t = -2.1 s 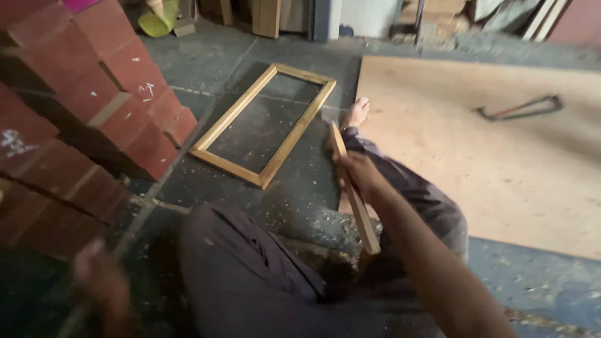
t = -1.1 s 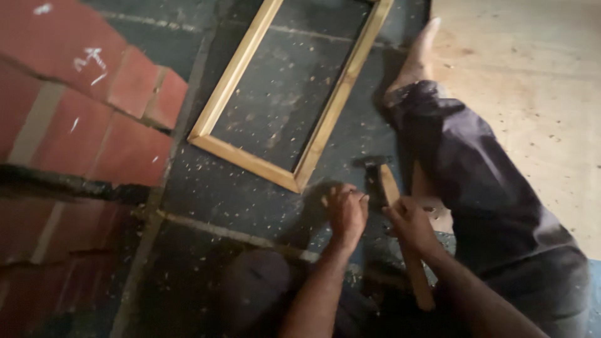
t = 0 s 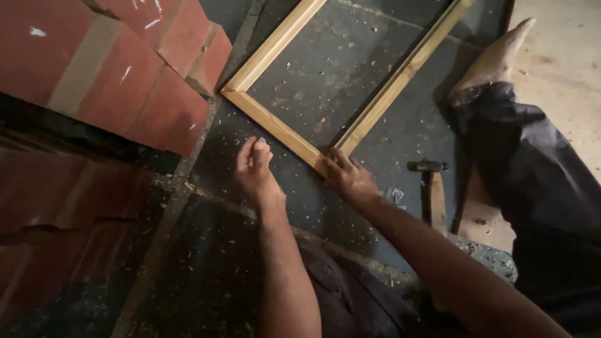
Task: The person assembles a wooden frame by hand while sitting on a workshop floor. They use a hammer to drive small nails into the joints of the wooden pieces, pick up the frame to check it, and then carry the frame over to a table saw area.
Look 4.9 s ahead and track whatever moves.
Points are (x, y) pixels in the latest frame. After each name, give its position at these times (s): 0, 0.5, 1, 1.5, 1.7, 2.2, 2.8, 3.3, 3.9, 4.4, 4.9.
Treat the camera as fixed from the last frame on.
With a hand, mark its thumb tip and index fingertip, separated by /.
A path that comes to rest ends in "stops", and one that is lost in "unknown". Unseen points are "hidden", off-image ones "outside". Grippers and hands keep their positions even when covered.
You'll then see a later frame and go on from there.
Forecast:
wooden-handled hammer: (437, 218) (438, 228) (439, 230) (439, 230) (439, 234) (437, 236) (428, 212) (382, 205) (371, 208) (375, 206) (372, 210)
rectangular wooden frame: (340, 52) (356, 74) stops
corrugated metal fastener: (261, 141) (316, 147) (316, 153) (313, 153) (316, 155) (318, 164) (326, 166) stops
left hand: (261, 145)/(254, 138) (312, 151)/(307, 144) (313, 159)/(311, 149) (310, 159)/(308, 147) (312, 160)/(311, 151) (316, 165)/(313, 160) (321, 167)/(321, 166) stops
right hand: (327, 184)/(323, 157) (424, 240)/(436, 213) (428, 242)/(445, 219) (427, 246)/(440, 227) (428, 241)/(434, 231) (436, 240)/(418, 239) (424, 243)/(424, 242) (396, 237)/(397, 213) (384, 236)/(382, 212) (387, 236)/(388, 213) (386, 239)/(389, 216)

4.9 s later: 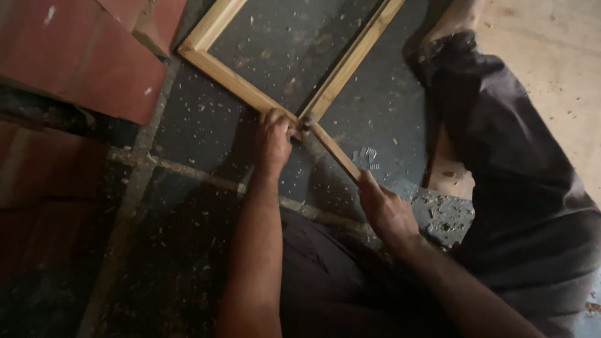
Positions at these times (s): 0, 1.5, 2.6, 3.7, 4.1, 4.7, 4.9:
wooden-handled hammer: (348, 166) (350, 164) (366, 189) (355, 172) (365, 172) (341, 170) (347, 159)
left hand: (293, 130)/(293, 128) (294, 130)/(293, 129) (281, 104)/(229, 98) (285, 112)/(238, 100) stops
right hand: (363, 193)/(365, 171) (356, 191)/(362, 176) (361, 189)/(359, 196) (352, 185)/(359, 175) (357, 185)/(363, 176) (350, 184)/(352, 187) (353, 182)/(361, 178)

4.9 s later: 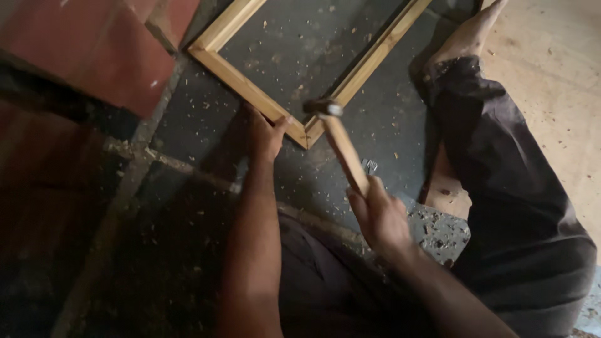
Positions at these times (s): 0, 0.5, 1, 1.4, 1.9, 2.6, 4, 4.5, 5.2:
wooden-handled hammer: (352, 169) (373, 175) (382, 186) (356, 179) (368, 190) (345, 172) (347, 176) (343, 181) (342, 178)
right hand: (356, 193)/(364, 189) (361, 196)/(366, 189) (358, 196)/(361, 186) (354, 194)/(357, 190) (350, 193)/(356, 183) (351, 193)/(357, 190) (350, 190)/(353, 191) (345, 191)/(352, 187) (347, 191)/(352, 186)

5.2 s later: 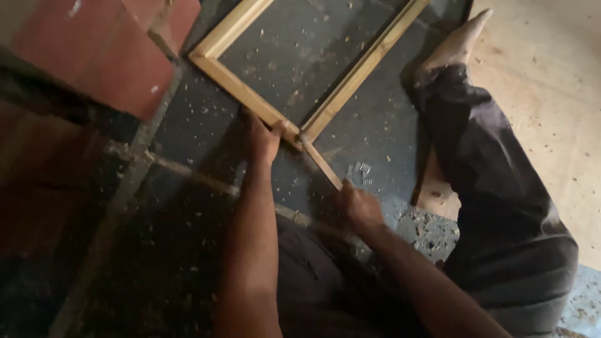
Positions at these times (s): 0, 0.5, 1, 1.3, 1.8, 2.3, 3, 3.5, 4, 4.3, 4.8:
wooden-handled hammer: (335, 181) (337, 171) (392, 262) (399, 273) (406, 279) stops
rectangular wooden frame: (313, 42) (315, 41) (326, 36) (333, 31) (374, 31) (466, 89) (478, 143) (456, 136) (337, 48) (311, 46) (307, 43)
left hand: (287, 123)/(243, 106) (288, 126)/(242, 110) (270, 118)/(237, 110) (271, 128)/(276, 102) (314, 145)/(323, 126) (495, 199)/(505, 140) (354, 138)/(393, 115) (353, 146)/(370, 138) (292, 121)/(289, 127) (298, 131)/(283, 126) (292, 125)/(270, 117)
right hand: (340, 193)/(344, 188) (340, 189)/(346, 185) (383, 261)/(378, 263) (399, 271)/(392, 263) (427, 222)/(413, 211) (512, 180)/(484, 166) outside/(581, 216) outside/(589, 171) (428, 111)/(407, 114) (389, 113)/(382, 125) (377, 163)/(375, 158)

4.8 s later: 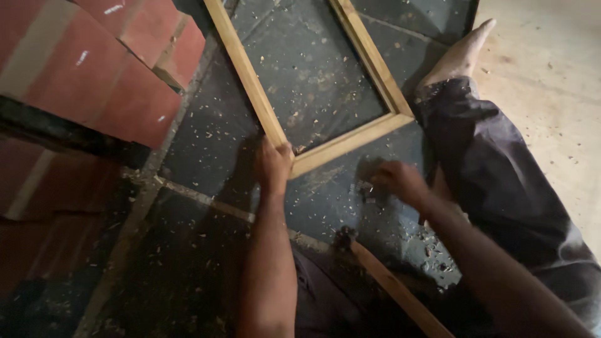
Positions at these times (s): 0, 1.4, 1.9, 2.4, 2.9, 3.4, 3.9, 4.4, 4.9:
rectangular wooden frame: (300, 64) (313, 55) (307, 61) stops
corrugated metal fastener: hidden (376, 189) (372, 192) (368, 196) (371, 201) (371, 202) (370, 203) (333, 182) (290, 164)
left hand: (289, 144)/(267, 137) (292, 152)/(282, 159) (356, 202)/(343, 208) (360, 197)/(364, 193) (364, 200)/(369, 194) (366, 199)/(374, 192) (364, 204)/(367, 195) (324, 182)/(324, 179) (285, 164)/(286, 160)
right hand: (376, 180)/(374, 174) (386, 194)/(383, 186) (377, 197)/(373, 188) (377, 200)/(374, 200) (378, 205)/(375, 202) (381, 205)/(377, 201) (377, 206)/(378, 201) (378, 243)/(377, 230) (382, 294)/(376, 274)

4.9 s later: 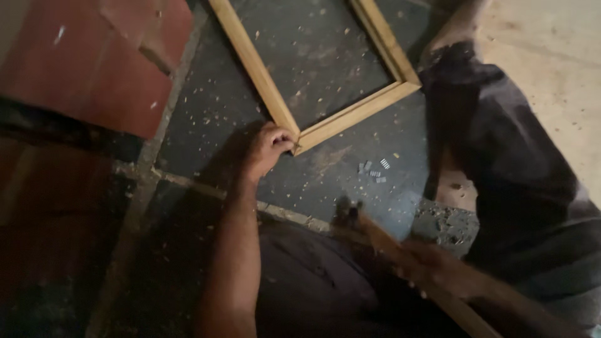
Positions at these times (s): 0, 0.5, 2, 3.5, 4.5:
wooden-handled hammer: (413, 268) (352, 179) (355, 186) (347, 165) (336, 183)
rectangular wooden frame: (308, 39) (308, 39) (308, 39) (300, 44) (287, 39)
left hand: (291, 144)/(292, 139) (291, 143)/(291, 137) (280, 132)/(279, 124) (282, 119)/(266, 122) (247, 123)/(242, 119)
right hand: (404, 268)/(394, 249) (363, 203)/(367, 191) (360, 205)/(362, 210) (350, 187)/(353, 185) (341, 194)/(349, 204)

